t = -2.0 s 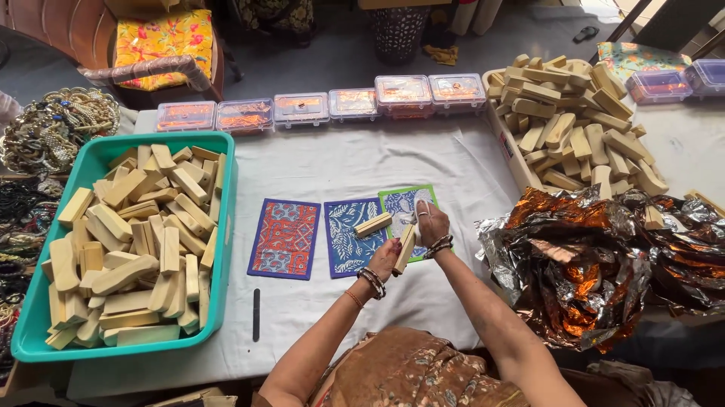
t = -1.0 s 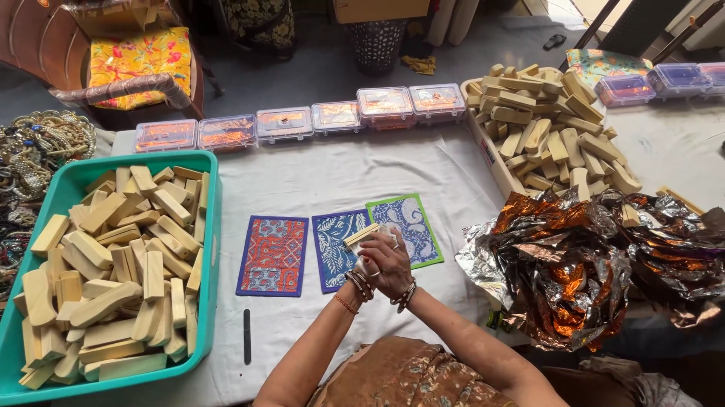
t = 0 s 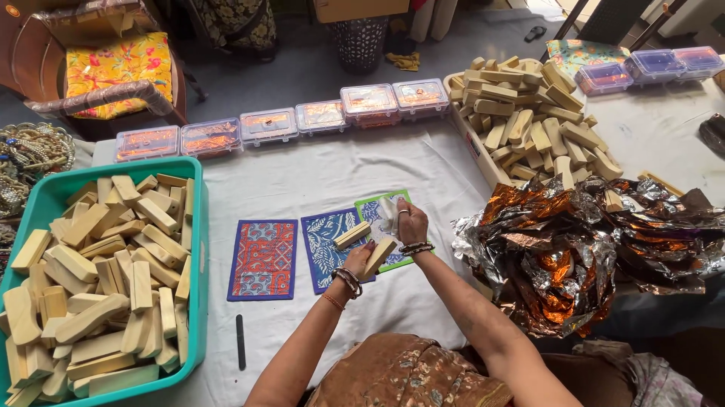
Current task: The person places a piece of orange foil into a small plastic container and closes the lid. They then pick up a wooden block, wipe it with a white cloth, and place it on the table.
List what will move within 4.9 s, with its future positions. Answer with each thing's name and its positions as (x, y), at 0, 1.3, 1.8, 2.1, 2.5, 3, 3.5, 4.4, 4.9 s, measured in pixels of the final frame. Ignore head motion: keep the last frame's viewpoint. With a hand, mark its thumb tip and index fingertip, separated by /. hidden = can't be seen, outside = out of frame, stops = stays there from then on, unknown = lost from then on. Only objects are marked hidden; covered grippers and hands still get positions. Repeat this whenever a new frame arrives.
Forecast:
white cloth: (390, 211) (387, 200) (368, 212) (351, 251) (381, 207) (370, 213) (350, 221) (385, 207) (375, 212)
pale wooden block: (379, 256) (373, 250) (375, 255) (361, 259) (376, 248) (374, 256) (371, 255) (365, 252) (375, 255)
left hand: (373, 242)/(381, 252) (370, 235)/(374, 237) (372, 239)/(381, 241) (351, 234)/(363, 231) (377, 240)/(384, 249) (374, 233)/(382, 237) (362, 230)/(372, 231) (360, 234)/(369, 237) (371, 238)/(380, 242)
right hand: (394, 201)/(388, 215) (395, 203)/(392, 214) (385, 212)/(381, 215) (363, 239)/(360, 237) (390, 207)/(387, 213) (381, 210)/(379, 213) (367, 225)/(365, 218) (389, 212)/(385, 216) (388, 206)/(384, 210)

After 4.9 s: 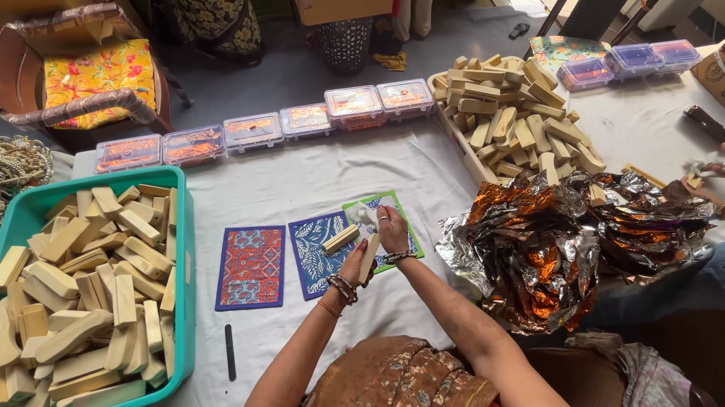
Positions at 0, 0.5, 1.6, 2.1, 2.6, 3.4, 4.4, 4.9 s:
white cloth: (366, 215) (340, 235) (333, 241) (384, 243) (386, 247) (386, 224) (347, 231) (336, 244)
pale wooden block: (368, 258) hidden hidden (364, 272) (352, 281) stops
left hand: (364, 241)/(373, 245) (369, 252)/(365, 245) (346, 236)/(357, 236) (365, 266)/(358, 264) (343, 249)/(333, 238) (344, 244)/(340, 241) (360, 242)/(368, 248) (353, 237)/(365, 233)
right hand: (379, 208)/(375, 212) (357, 231)/(354, 229) (360, 235)/(354, 231) (396, 234)/(399, 240) (394, 242)/(398, 246) (393, 231)/(392, 233) (358, 226)/(355, 223) (349, 239)/(345, 233)

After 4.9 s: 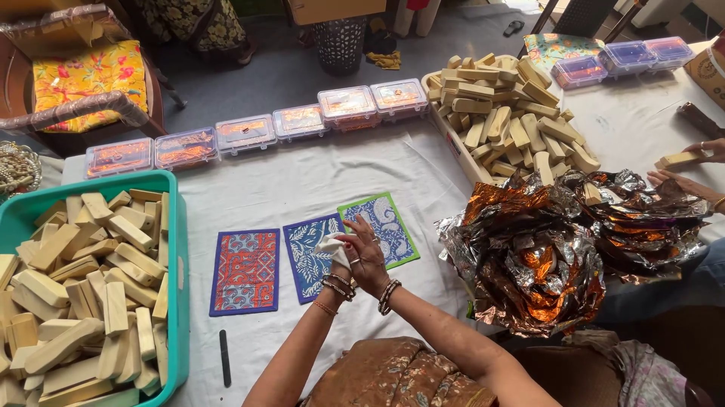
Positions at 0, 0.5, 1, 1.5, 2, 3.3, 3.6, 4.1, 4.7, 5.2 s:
white cloth: (333, 246) (337, 228) (367, 215) (359, 213) (349, 224) (359, 230) (382, 230) (379, 234) (350, 234) (369, 226)
pale wooden block: (349, 283) (349, 283) (349, 283) (349, 283) (349, 283) (349, 283) (349, 283) (349, 275) (344, 267) (365, 261)
pale wooden block: hidden hidden (349, 248) (360, 262) (360, 263) (364, 268) (332, 247) (319, 272) stops
left hand: (349, 239)/(361, 234) (340, 237)/(352, 237) (347, 236)/(355, 229) (352, 240)/(362, 258) (356, 242)/(365, 243) (362, 245)/(367, 260) (342, 246)/(333, 243) (349, 289)/(340, 274) (340, 254)/(347, 258) (367, 252)/(371, 259)
right hand: (346, 242)/(341, 236) (355, 227)/(350, 228) (374, 213)/(370, 220) (371, 206)/(368, 215) (364, 214)/(361, 217) (367, 222)/(366, 224) (389, 235)/(393, 233) (382, 258)/(383, 242) (362, 247)/(364, 238) (380, 225)/(379, 228)

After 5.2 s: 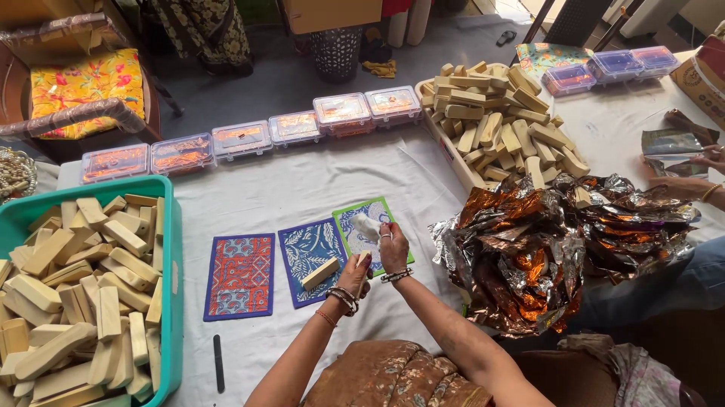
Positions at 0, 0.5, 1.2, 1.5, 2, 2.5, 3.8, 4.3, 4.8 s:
white cloth: (367, 227) (357, 238) (348, 236) (324, 258) (383, 237) (382, 242) (397, 252) stops
pale wooden block: (362, 262) (364, 277) (357, 277) (359, 252) (341, 256) (325, 266) (351, 233) (346, 237) (347, 246)
pale wooden block: (321, 274) (321, 274) (321, 274) (321, 274) (321, 274) (316, 266) (330, 243) (335, 245) (335, 254)
left hand: (365, 254)/(369, 261) (358, 251)/(370, 264) (356, 256)/(364, 263) (337, 253)/(347, 254) (352, 261)/(336, 246) (329, 275)/(320, 267) (308, 220)/(335, 220) (321, 226)/(327, 223) (323, 234)/(327, 227)
right hand: (378, 227)/(377, 230) (362, 231)/(362, 230) (360, 229)/(358, 232) (344, 260)/(340, 254) (386, 250)/(389, 243) (385, 259)/(390, 242) (348, 242)/(352, 228) (347, 243)/(349, 229) (348, 247)/(347, 240)

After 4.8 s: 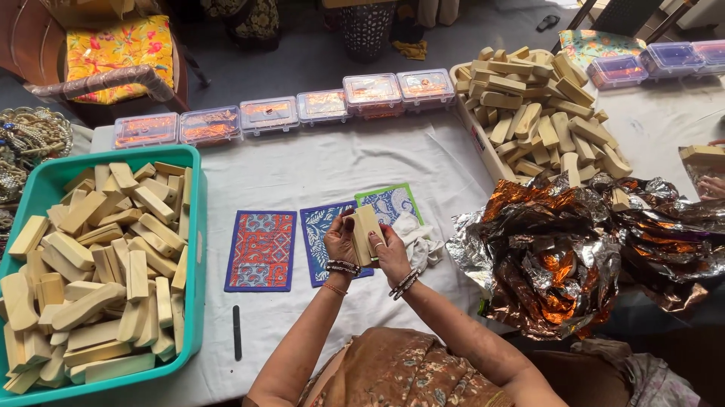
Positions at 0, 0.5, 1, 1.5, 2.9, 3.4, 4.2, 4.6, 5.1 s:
pale wooden block: (370, 232) (353, 239) (361, 239) (358, 259) (352, 242) stops
pale wooden block: (359, 239) (348, 241) (354, 239) (355, 253) (350, 238) stops
left hand: (348, 218)/(351, 211) (332, 226)/(350, 219) (367, 242)/(355, 234) (363, 264)/(350, 243) (350, 255)/(339, 237) stops
right hand: (372, 232)/(371, 225) (358, 250)/(358, 235) (376, 247)/(380, 237) (400, 257)/(404, 236) (436, 251)/(435, 240) (563, 231)/(557, 234) (571, 260)/(569, 243) (574, 266)/(580, 239) (580, 270)/(588, 252)

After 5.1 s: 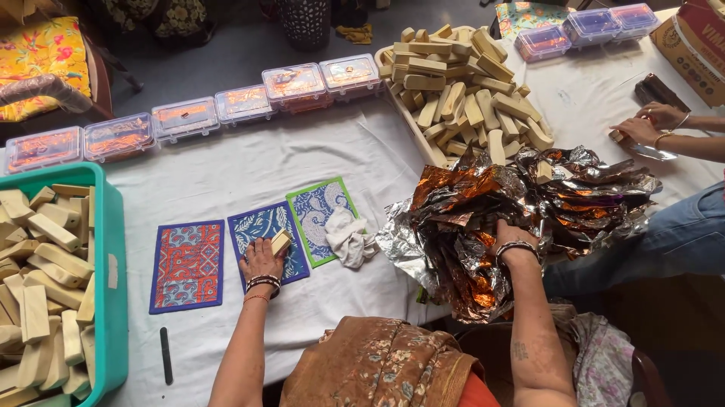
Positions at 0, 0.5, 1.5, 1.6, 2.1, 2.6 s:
pale wooden block: (280, 243) (280, 243) (277, 245) (270, 243) (323, 226) (282, 229)
pale wooden block: (276, 240) (276, 240) (273, 242) (264, 241) (314, 230) (271, 235)
orange and silver foil sheet: hidden (481, 231) (384, 188) (382, 187) (345, 207) (342, 205)
left hand: (281, 254)/(267, 239) (282, 254)/(267, 239) (277, 256)/(263, 241) (277, 247)/(261, 241) (338, 239)/(331, 225) (301, 240)/(291, 228)
right hand: (494, 248)/(502, 229) (498, 234)/(498, 221) (433, 187)/(431, 180) (420, 189)/(419, 182) (363, 211)/(358, 207) (380, 193)/(375, 189)

